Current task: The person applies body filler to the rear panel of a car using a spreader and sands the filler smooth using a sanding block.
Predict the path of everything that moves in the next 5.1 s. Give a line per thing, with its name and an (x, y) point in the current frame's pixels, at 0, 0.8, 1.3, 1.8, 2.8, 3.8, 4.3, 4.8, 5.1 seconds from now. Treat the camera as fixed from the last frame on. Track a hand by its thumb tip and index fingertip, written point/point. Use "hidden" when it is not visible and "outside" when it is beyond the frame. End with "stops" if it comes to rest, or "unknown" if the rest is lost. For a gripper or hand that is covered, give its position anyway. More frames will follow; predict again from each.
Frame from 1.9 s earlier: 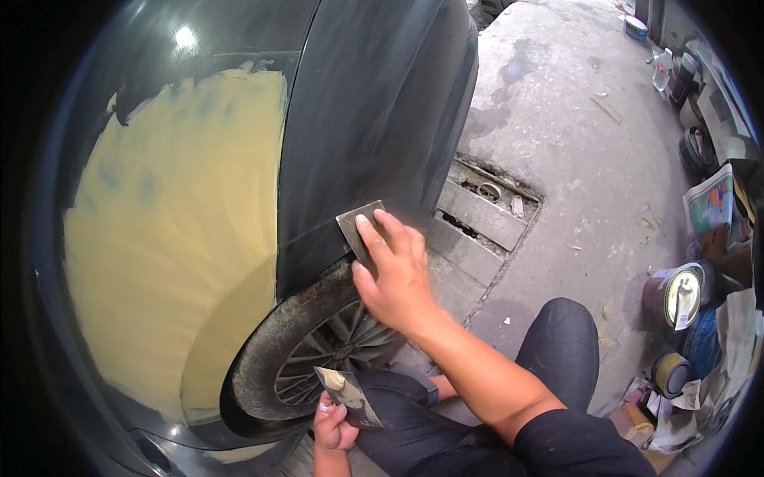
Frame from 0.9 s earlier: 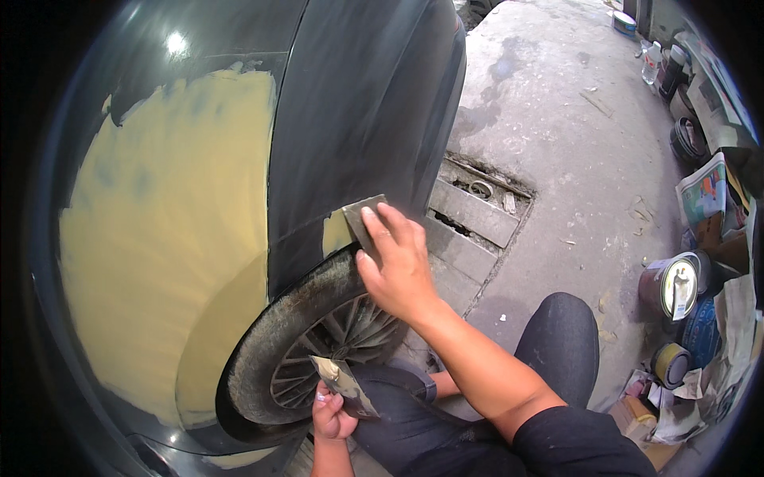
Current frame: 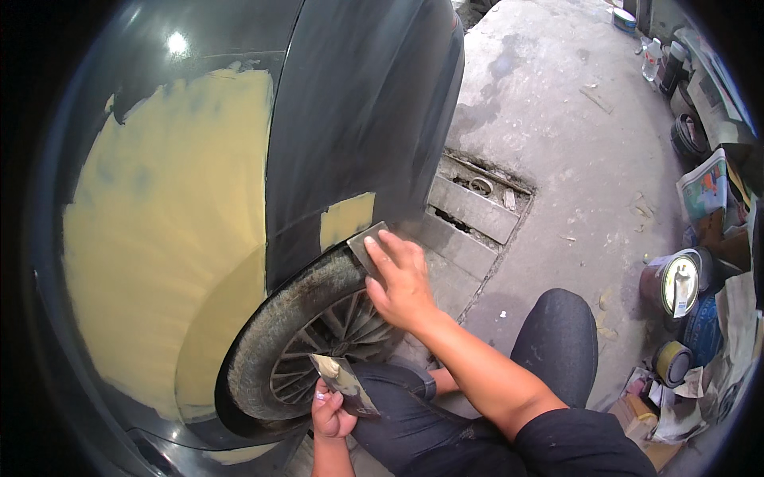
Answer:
thin metal filler spreader: (371, 249) (368, 247) (357, 331) (372, 212) (335, 260) (364, 250) (399, 334) (352, 242) (354, 247)
metal plate with filler blob: (343, 384) (343, 381) (335, 326) (329, 354) (324, 363) (325, 361) (335, 331) (329, 357) (335, 362)
left hand: (336, 392)/(328, 371) (336, 391)/(326, 368) (340, 341)/(327, 314) (328, 369)/(316, 346) (325, 378)/(311, 359) (327, 377)/(313, 357) (335, 350)/(319, 325) (331, 375)/(313, 352) (335, 377)/(321, 358)
right hand: (373, 279)/(370, 238) (371, 274)/(368, 237) (394, 365)/(358, 334) (371, 245)/(374, 197) (336, 291)/(336, 243) (360, 274)/(368, 232) (424, 361)/(394, 333) (365, 273)/(347, 236) (366, 274)/(348, 242)

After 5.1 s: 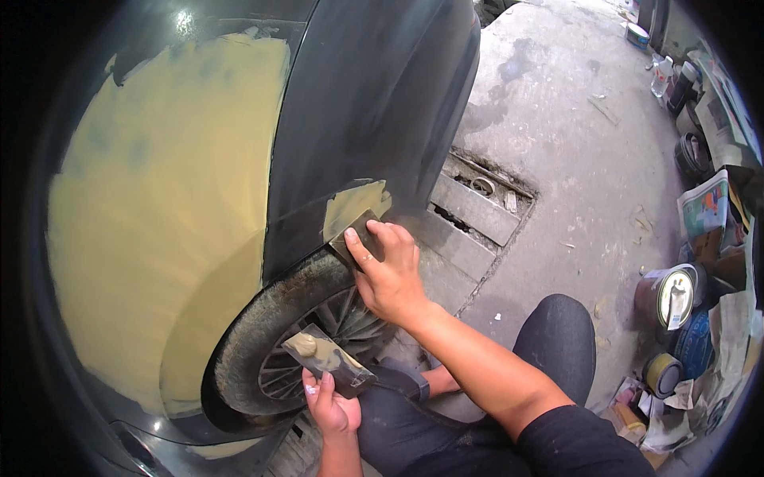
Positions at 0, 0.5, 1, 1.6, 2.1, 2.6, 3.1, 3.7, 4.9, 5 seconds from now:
thin metal filler spreader: (356, 241) (353, 225) (369, 211) (365, 225) (381, 220) (381, 211) (379, 227) (370, 214) (337, 220) (335, 219)
left hand: (328, 376)/(313, 355) (328, 373)/(313, 351) (328, 373)/(313, 352) (327, 370)/(313, 348) (327, 368)/(314, 348) (330, 367)/(315, 345) (332, 367)/(317, 345) (331, 367)/(316, 345) (343, 376)/(329, 352) (342, 376)/(329, 352)
right hand: (366, 270)/(350, 235) (356, 262)/(350, 213) (360, 248)/(371, 196) (362, 252)/(376, 204) (376, 246)/(392, 204) (377, 240)/(386, 195) (380, 254)/(383, 211) (374, 250)/(374, 202) (342, 256)/(339, 209) (339, 254)/(336, 208)

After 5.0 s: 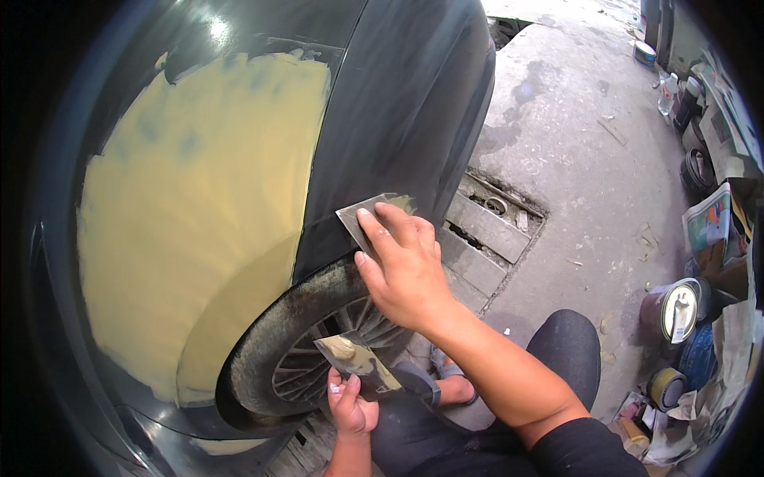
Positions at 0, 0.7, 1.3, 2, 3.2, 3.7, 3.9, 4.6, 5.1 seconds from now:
thin metal filler spreader: (364, 227) (379, 224) (393, 220) (412, 203) (422, 170) (421, 158) (408, 194) (414, 192) (422, 199)
right hand: (366, 259)/(366, 217) (378, 258)/(381, 216) (395, 250)/(398, 213) (414, 230)/(419, 197) (423, 194)/(427, 165) (422, 181)/(426, 154) (408, 218)/(412, 186) (422, 214)/(424, 183) (427, 218)/(430, 188)

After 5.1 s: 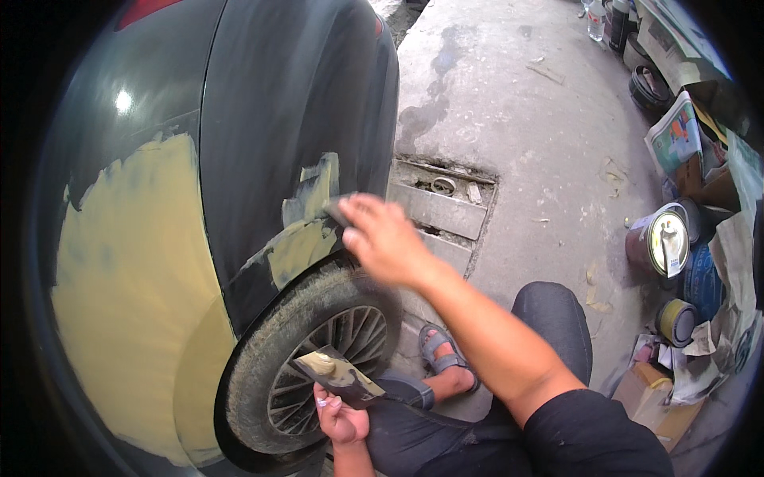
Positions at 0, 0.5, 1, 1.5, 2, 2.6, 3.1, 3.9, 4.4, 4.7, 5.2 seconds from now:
thin metal filler spreader: (339, 213) (343, 242) (387, 319) (338, 208) (299, 204) (328, 225) (311, 243) (366, 332) (328, 227) (325, 239) (317, 231)
metal plate with filler blob: (339, 377) (338, 368) (334, 334) (327, 377) (331, 376) (333, 371) (334, 370) (311, 349) (326, 369) (329, 371) (333, 367)
left hand: (337, 402)/(323, 371) (340, 390)/(322, 355) (337, 354)/(317, 326) (330, 394)/(312, 367) (337, 393)/(318, 368) (337, 388)/(319, 363) (338, 387)/(320, 362) (327, 370)/(299, 346) (333, 386)/(311, 363) (336, 388)/(315, 364) (339, 385)/(318, 361)
right hand: (350, 231)/(346, 198) (358, 261)/(348, 230) (414, 343)/(388, 314) (341, 229)/(343, 195) (308, 230)/(309, 193) (331, 244)/(335, 210) (314, 272)/(315, 233) (393, 357)/(367, 340) (335, 256)/(329, 219) (332, 267)/(324, 231) (323, 267)/(316, 231)

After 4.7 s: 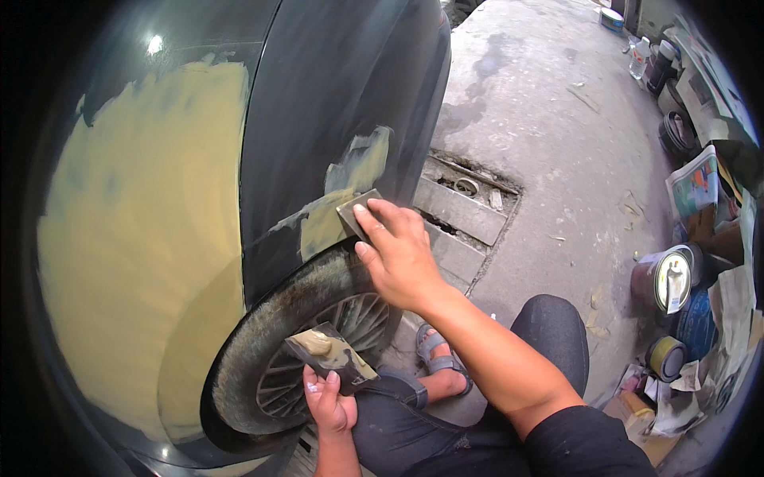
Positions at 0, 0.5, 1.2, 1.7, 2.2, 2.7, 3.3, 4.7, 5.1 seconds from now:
thin metal filler spreader: (359, 216) (354, 206) (350, 218) (356, 204) (362, 216) (357, 226) (365, 231) (545, 198) (572, 229)
metal plate with filler blob: (332, 357) (336, 354) (334, 357) (337, 355) (337, 353) (338, 351) (339, 345) (343, 266) (359, 269)
left hand: (337, 376)/(318, 347) (341, 373)/(321, 345) (339, 375)/(320, 347) (341, 373)/(321, 344) (341, 371)/(321, 342) (342, 371)/(322, 342) (345, 368)/(326, 333) (345, 300)/(323, 251) (353, 298)/(343, 247)
right hand: (361, 247)/(361, 207) (352, 245)/(353, 204) (349, 256)/(351, 211) (357, 239)/(363, 197) (357, 246)/(362, 207) (358, 257)/(359, 217) (377, 272)/(370, 228) (546, 218)/(531, 194) (577, 227)/(562, 209)

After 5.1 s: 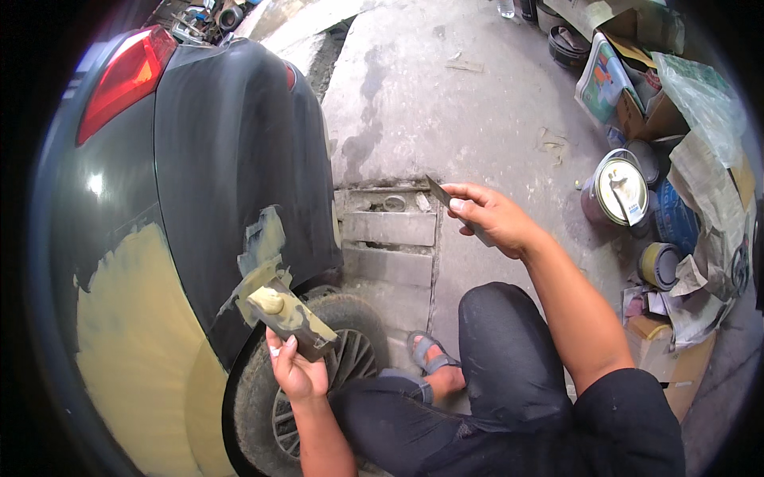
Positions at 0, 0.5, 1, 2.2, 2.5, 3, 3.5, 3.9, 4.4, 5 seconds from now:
thin metal filler spreader: (454, 206) (477, 173) (442, 158) (406, 201) (387, 212) (336, 209) (335, 206) (337, 233) (342, 257) (336, 208)
metal plate with filler blob: (290, 318) (312, 234) (328, 215) (322, 221) (304, 243) (299, 242) (301, 236) (300, 238) (298, 246) (298, 253)
left hand: (293, 341)/(274, 307) (310, 256)/(301, 226) (330, 235)/(320, 211) (319, 240)/(307, 214) (305, 249)/(304, 226) (299, 244)/(302, 228) (299, 238)/(302, 225) (298, 239)/(299, 226) (297, 249)/(298, 234) (300, 256)/(296, 241)
right hand: (453, 204)/(440, 193) (478, 160)/(462, 153) (444, 151)/(432, 147) (412, 206)/(402, 199) (386, 218)/(378, 212) (343, 218)/(336, 208) (342, 219)/(335, 207) (345, 246)/(336, 231) (351, 272)/(341, 255) (344, 219)/(336, 205)

